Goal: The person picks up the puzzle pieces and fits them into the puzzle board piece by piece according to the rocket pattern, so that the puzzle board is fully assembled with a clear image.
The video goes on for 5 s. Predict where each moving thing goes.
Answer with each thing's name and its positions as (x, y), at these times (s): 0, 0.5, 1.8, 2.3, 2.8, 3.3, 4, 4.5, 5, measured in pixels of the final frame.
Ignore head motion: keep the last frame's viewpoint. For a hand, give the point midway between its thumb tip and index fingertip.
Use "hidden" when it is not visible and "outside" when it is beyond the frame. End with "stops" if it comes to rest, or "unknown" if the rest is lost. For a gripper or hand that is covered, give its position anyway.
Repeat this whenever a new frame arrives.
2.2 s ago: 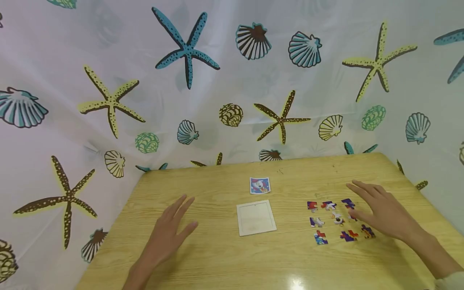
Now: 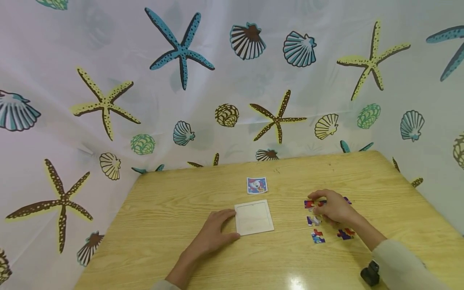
red and dark blue corner puzzle piece: (309, 204) (309, 204) (286, 201) (273, 201) (262, 202) (251, 209) (244, 209) stops
right hand: (290, 198) (290, 198) (270, 196) (258, 196) (249, 198) (239, 202) (233, 203) stops

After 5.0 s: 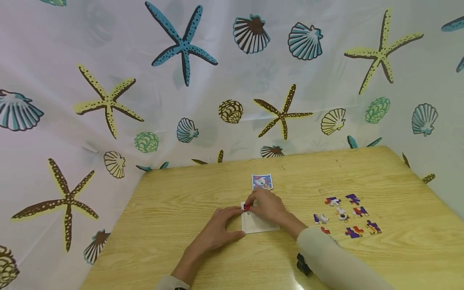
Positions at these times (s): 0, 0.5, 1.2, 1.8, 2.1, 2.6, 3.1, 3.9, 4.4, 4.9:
right hand: (234, 201) (237, 197) (246, 197) (260, 192) (268, 190) (283, 189) (296, 189) (311, 191) (313, 194) (313, 194)

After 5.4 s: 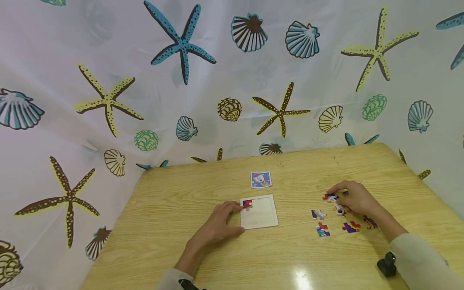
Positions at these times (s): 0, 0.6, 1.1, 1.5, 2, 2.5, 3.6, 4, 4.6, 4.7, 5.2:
red, white and blue edge puzzle piece: (331, 197) (330, 196) (327, 194) (323, 194) (313, 195) (306, 195) (284, 194) (275, 197) (266, 199) (265, 199) (262, 200)
right hand: (311, 191) (310, 190) (308, 189) (303, 189) (295, 189) (288, 189) (269, 190) (260, 192) (253, 194) (252, 195) (249, 195)

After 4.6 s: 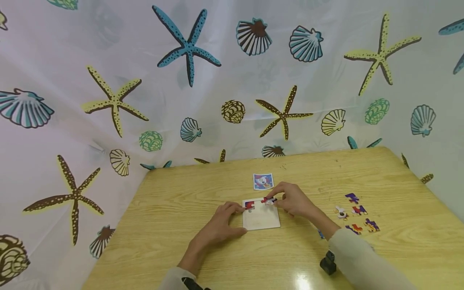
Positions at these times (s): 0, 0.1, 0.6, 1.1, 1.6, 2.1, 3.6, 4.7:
red, white and blue edge puzzle piece: (269, 201) (268, 201) (264, 202) (262, 202) stops
right hand: (255, 196) (254, 196) (251, 197) (249, 197) (247, 198) (246, 199) (248, 192) (269, 190)

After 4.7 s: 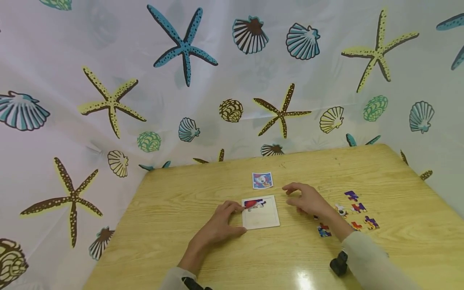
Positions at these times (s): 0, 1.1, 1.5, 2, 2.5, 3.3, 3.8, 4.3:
right hand: (268, 189) (294, 187) (303, 187) (318, 185) (327, 187) (326, 188) (325, 188) (322, 185)

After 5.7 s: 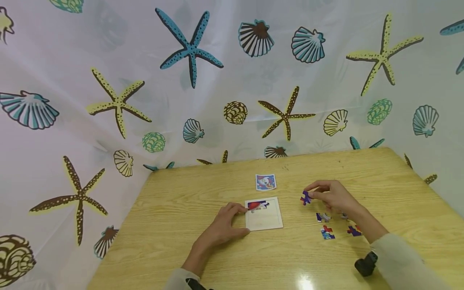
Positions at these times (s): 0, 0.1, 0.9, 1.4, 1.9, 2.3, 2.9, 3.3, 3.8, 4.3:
purple corner puzzle piece: (306, 197) (303, 198) (282, 204) (273, 203) stops
right hand: (288, 187) (285, 188) (266, 192) (256, 192) (255, 193) (255, 194) (255, 194) (255, 194) (257, 193) (269, 191)

